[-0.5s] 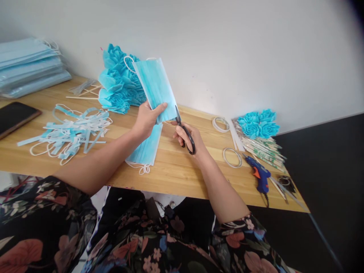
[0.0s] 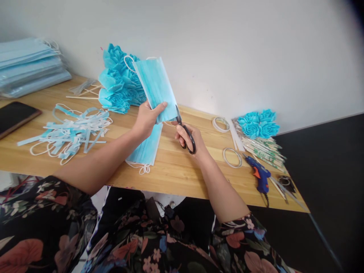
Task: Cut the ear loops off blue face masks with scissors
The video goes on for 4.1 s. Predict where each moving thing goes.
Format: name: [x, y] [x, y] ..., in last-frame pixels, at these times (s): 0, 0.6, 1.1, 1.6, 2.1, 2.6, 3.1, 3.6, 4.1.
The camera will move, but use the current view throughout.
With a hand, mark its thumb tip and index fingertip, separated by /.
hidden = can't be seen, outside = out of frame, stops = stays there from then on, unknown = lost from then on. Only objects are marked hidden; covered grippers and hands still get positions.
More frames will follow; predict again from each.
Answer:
left hand: [168, 103]/[164, 101] [166, 100]/[164, 100] [166, 100]/[163, 100] [165, 99]/[162, 101] [168, 102]/[165, 102] [169, 105]/[165, 104] [169, 105]/[166, 104] [173, 109]/[169, 107] [173, 109]/[169, 107]
right hand: [176, 125]/[171, 127] [175, 125]/[172, 129] [174, 125]/[170, 126] [173, 126]/[170, 127] [173, 126]/[170, 129] [175, 126]/[170, 127] [172, 126]/[184, 112] stops

